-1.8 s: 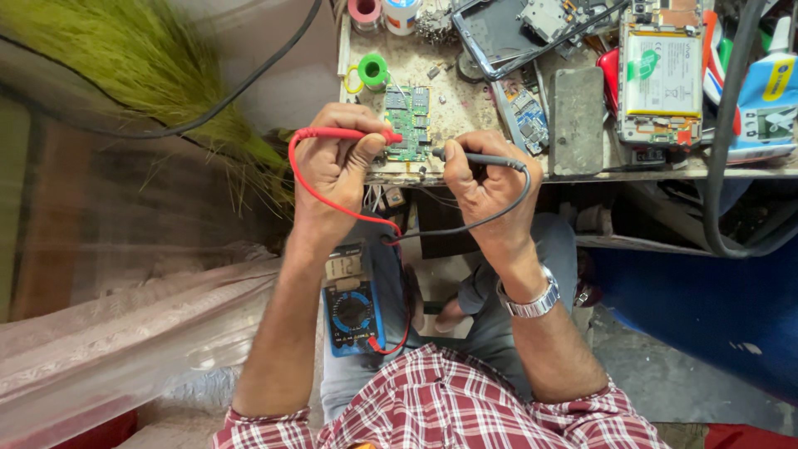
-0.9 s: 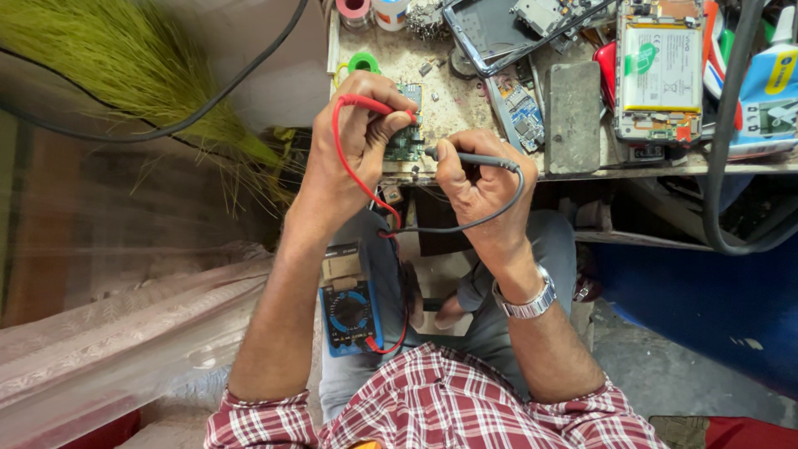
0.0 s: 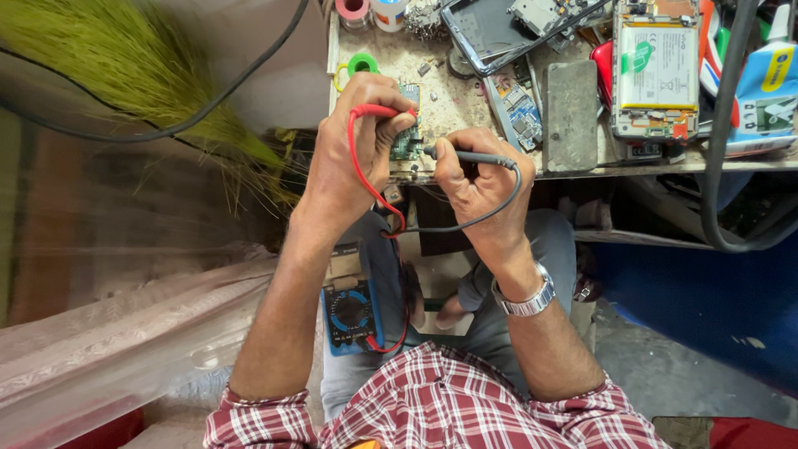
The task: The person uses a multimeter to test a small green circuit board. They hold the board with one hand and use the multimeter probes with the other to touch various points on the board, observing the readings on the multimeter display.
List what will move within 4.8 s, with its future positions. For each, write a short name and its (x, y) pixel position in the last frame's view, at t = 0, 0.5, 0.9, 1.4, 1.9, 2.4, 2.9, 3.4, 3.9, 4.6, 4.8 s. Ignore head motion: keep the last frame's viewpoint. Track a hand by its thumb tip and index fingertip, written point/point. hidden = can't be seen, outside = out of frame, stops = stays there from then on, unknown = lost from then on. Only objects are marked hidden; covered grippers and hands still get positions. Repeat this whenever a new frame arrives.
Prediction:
red multimeter probe: (383, 111) (388, 116) (387, 115) (323, 111) (324, 115) (331, 114) (343, 119) stops
left hand: (410, 117)/(401, 104) (413, 120)/(403, 106) (409, 121)/(403, 107) (355, 99)/(350, 98) (353, 103)/(349, 103) (359, 112)/(358, 111) (374, 122)/(366, 119) (383, 123)/(374, 119) stops

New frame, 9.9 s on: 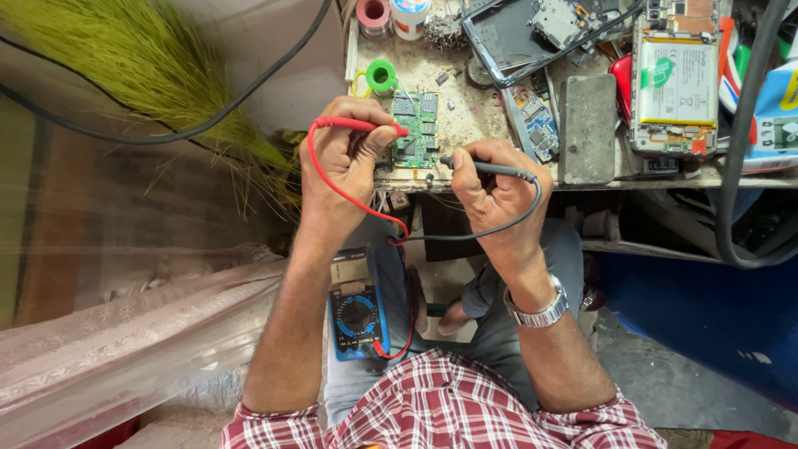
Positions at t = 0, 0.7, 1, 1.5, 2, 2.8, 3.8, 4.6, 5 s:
red multimeter probe: (363, 125) (367, 126) (363, 127) (371, 132) stops
left hand: (394, 127)/(386, 122) (397, 130)/(389, 125) (396, 130)/(388, 127) (402, 136)/(395, 133) (400, 137)/(392, 134) (400, 138)/(393, 135) (409, 145)/(400, 140) stops

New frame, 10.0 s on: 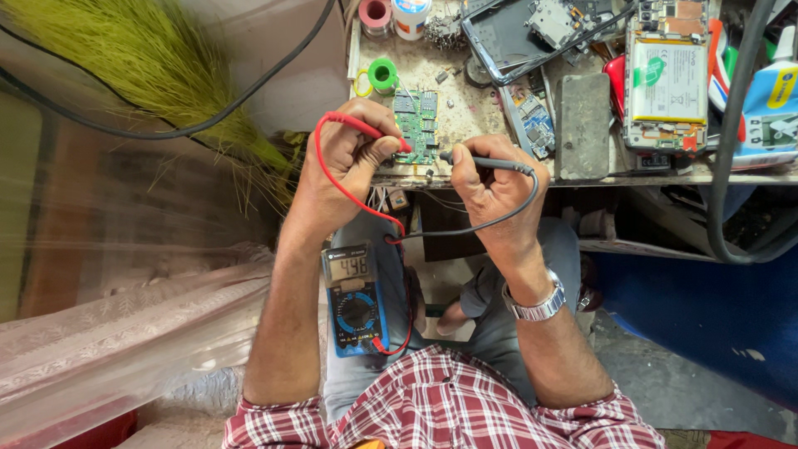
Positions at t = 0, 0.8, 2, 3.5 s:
red multimeter probe: (370, 130) (366, 126) (310, 269) hidden
black multimeter probe: (486, 162) (486, 163) (489, 167) (405, 316)
left hand: (399, 141)/(389, 136) (396, 134)/(385, 133) (322, 275)/(315, 266) (359, 265)/(359, 260)
right hand: (456, 148)/(464, 154) (457, 149)/(464, 157) (459, 156)/(471, 158) (387, 309)/(378, 299)

